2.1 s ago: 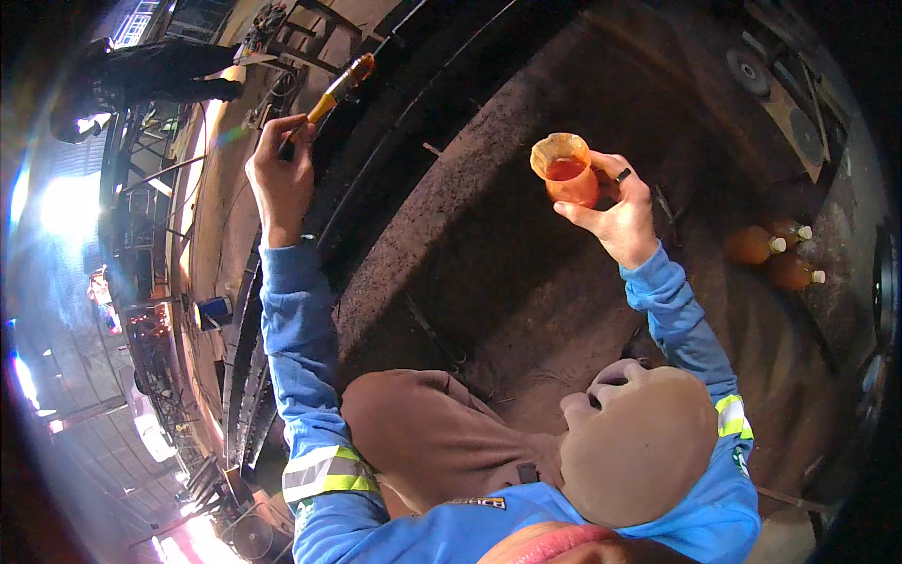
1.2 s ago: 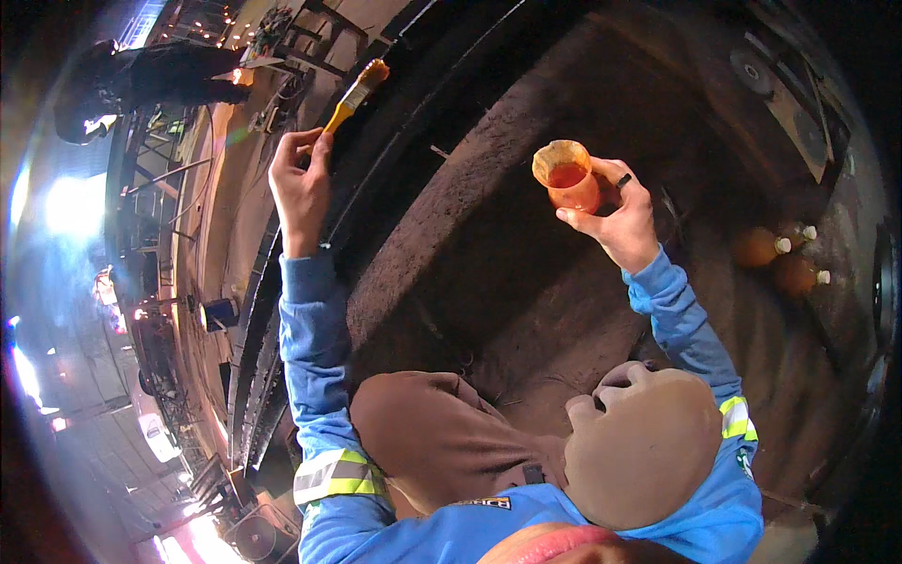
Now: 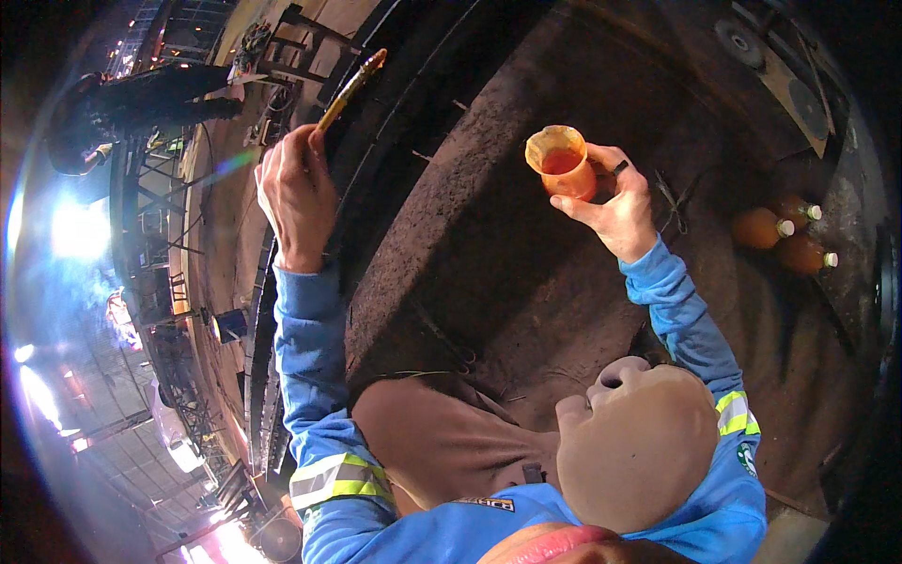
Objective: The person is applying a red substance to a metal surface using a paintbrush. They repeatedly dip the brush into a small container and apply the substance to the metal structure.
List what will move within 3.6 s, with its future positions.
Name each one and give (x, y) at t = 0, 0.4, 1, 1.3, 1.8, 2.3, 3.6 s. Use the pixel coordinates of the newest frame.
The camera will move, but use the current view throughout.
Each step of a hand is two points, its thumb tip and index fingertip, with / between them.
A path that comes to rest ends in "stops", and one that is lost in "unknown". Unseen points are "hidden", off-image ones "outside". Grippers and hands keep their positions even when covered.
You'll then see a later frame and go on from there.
yellow-handled paintbrush: (344, 96) (332, 62) (328, 66) (348, 55) (350, 38) (367, 30) (297, 82)
left hand: (316, 133)/(313, 123) (303, 91)/(308, 72) (296, 88)/(301, 71) (319, 74)/(325, 63) (329, 51)/(335, 37) (344, 43)/(345, 34) (278, 105)/(279, 88)

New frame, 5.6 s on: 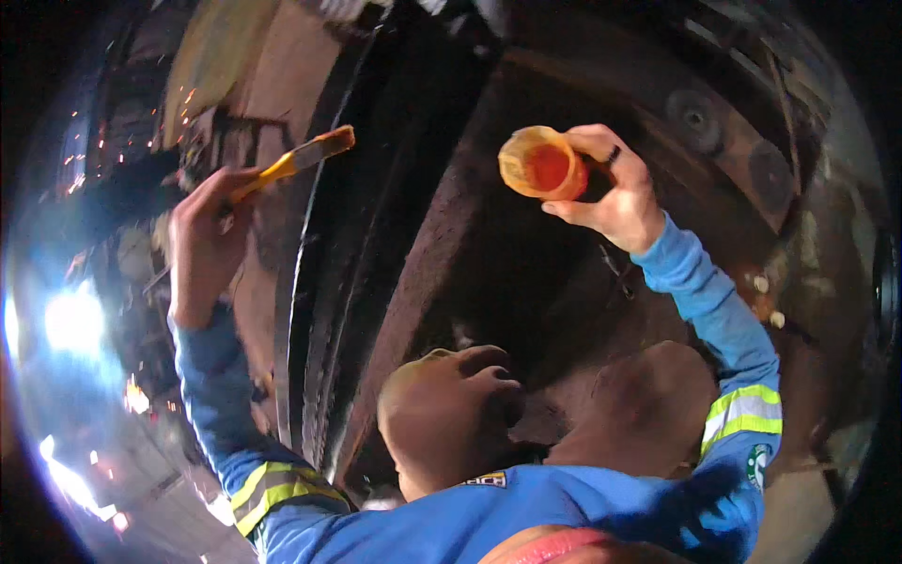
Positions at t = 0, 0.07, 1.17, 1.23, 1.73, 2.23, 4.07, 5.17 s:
yellow-handled paintbrush: (286, 165) (294, 151) (451, 201) (443, 191) (453, 175) (115, 138) (404, 2) (372, 43)
small plastic cup of red paint: (544, 165) (555, 162) (559, 172) (564, 172) (569, 157) (587, 150) hidden (828, 169)
left hand: (252, 177)/(264, 156) (252, 183)/(260, 160) (399, 222)/(397, 203) (382, 224)/(380, 205) (384, 227)/(402, 209) (139, 268)/(135, 202) (384, 30)/(365, 31) (350, 61)/(339, 58)
right hand: (562, 207)/(573, 145) (564, 205)/(573, 140) (559, 215)/(565, 152) (564, 213)/(573, 151) (563, 202)/(588, 136) (578, 198)/(601, 130) unknown

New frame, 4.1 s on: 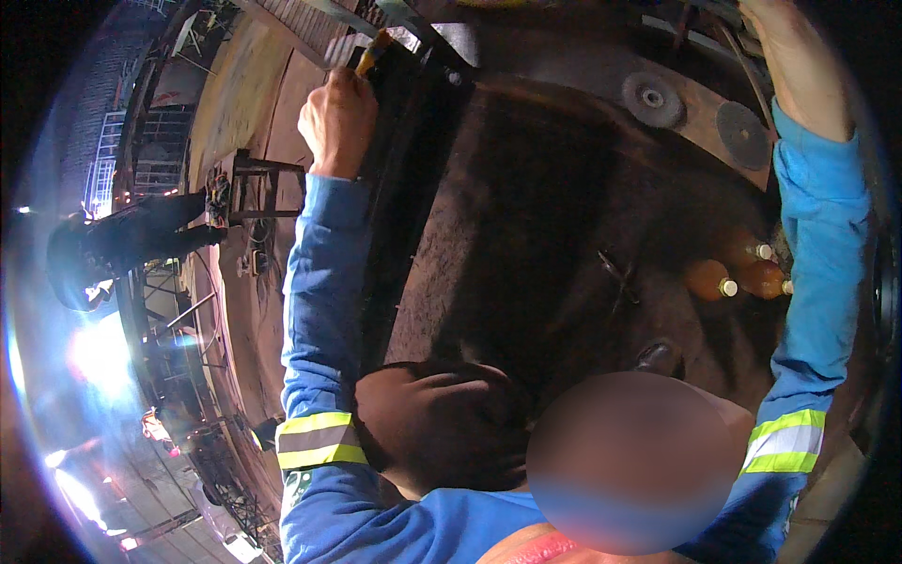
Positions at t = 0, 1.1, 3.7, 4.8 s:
yellow-handled paintbrush: (368, 59) (351, 91) (368, 86) (449, 143)
small plastic cup of red paint: hidden (604, 25) hidden (527, 131)
left hand: (357, 81)/(345, 84) (336, 104)/(329, 104) (363, 104)/(348, 104) (401, 156)/(416, 128)

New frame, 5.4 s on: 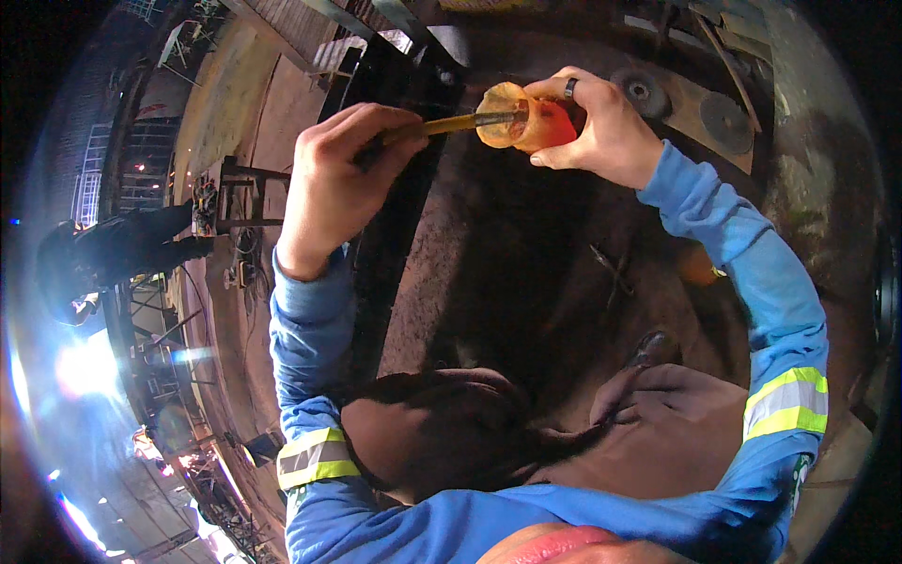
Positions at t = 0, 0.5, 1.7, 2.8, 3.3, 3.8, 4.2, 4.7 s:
yellow-handled paintbrush: (454, 124) (444, 136) (402, 129) (317, 153) (327, 104) (344, 115) (354, 93) (367, 62)
small plastic cup of red paint: (527, 120) (528, 121) (531, 96) (534, 104) (587, 42) (593, 64) (595, 70) (598, 78)
left hand: (415, 143)/(412, 124) (407, 160)/(403, 138) (378, 168)/(361, 151) (305, 173)/(298, 173) (315, 125)/(306, 129) (334, 121)/(320, 125) (346, 105)/(332, 102) (353, 75)/(334, 75)
right hand: (537, 155)/(526, 96) (537, 156)/(526, 99) (529, 138)/(534, 84) (537, 144)/(537, 84) (585, 45)/outside (606, 39)/outside (600, 60)/outside (585, 73)/(578, 9)

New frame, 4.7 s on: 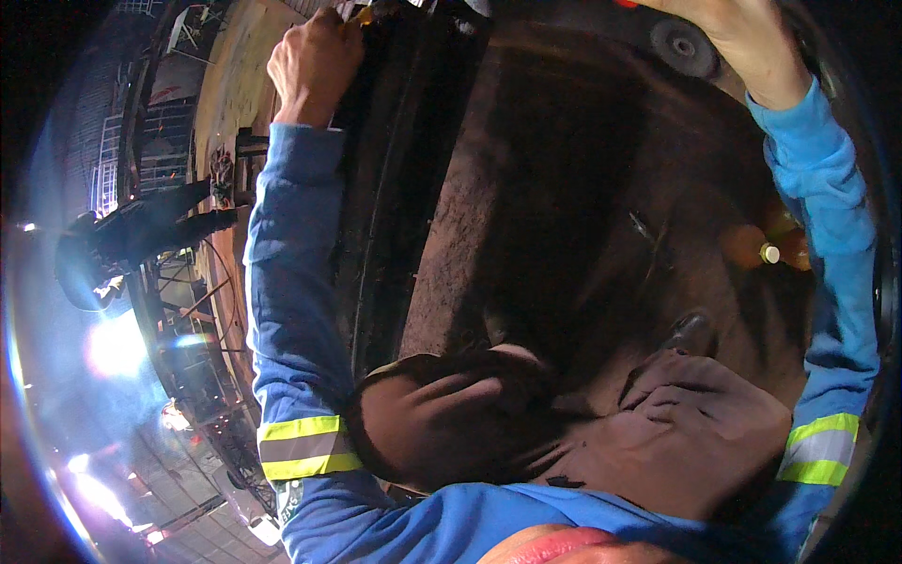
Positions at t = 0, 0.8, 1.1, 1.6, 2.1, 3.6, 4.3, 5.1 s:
yellow-handled paintbrush: (362, 17) (320, 122) (330, 110) (352, 50) (322, 138) (378, 168) (412, 150) (352, 58)
small plastic cup of red paint: (627, 3) hidden hidden hidden hidden (502, 132) (498, 131) (530, 29)
left hand: (347, 32)/(328, 35) (304, 128)/(289, 135) (317, 122)/(298, 128) (343, 60)/(327, 60) (303, 135)/(291, 135) (325, 200)/(322, 176) (376, 184)/(367, 155) (315, 131)/(298, 121)
right hand: outside (594, 5)/outside (561, 27)/outside (561, 24)/outside (564, 48)/outside (519, 171)/(498, 109) (516, 170)/(493, 102) (533, 84)/(539, 14)

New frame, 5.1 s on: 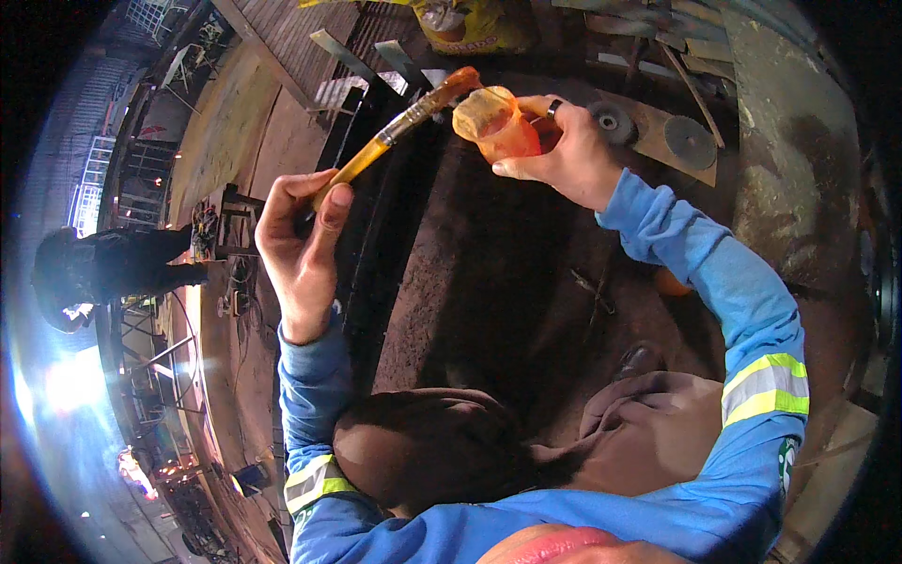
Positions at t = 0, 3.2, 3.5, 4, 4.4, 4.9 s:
yellow-handled paintbrush: (383, 141) (298, 276) (292, 312) (254, 304) (274, 297) (288, 238)
small plastic cup of red paint: (498, 127) hidden hidden (534, 103) (522, 102) (519, 103)
left hand: (353, 189)/(338, 179) (287, 290)/(279, 289) (280, 323)/(272, 324) (237, 320)/(236, 319) (254, 324)/(252, 317) (263, 249)/(269, 249)

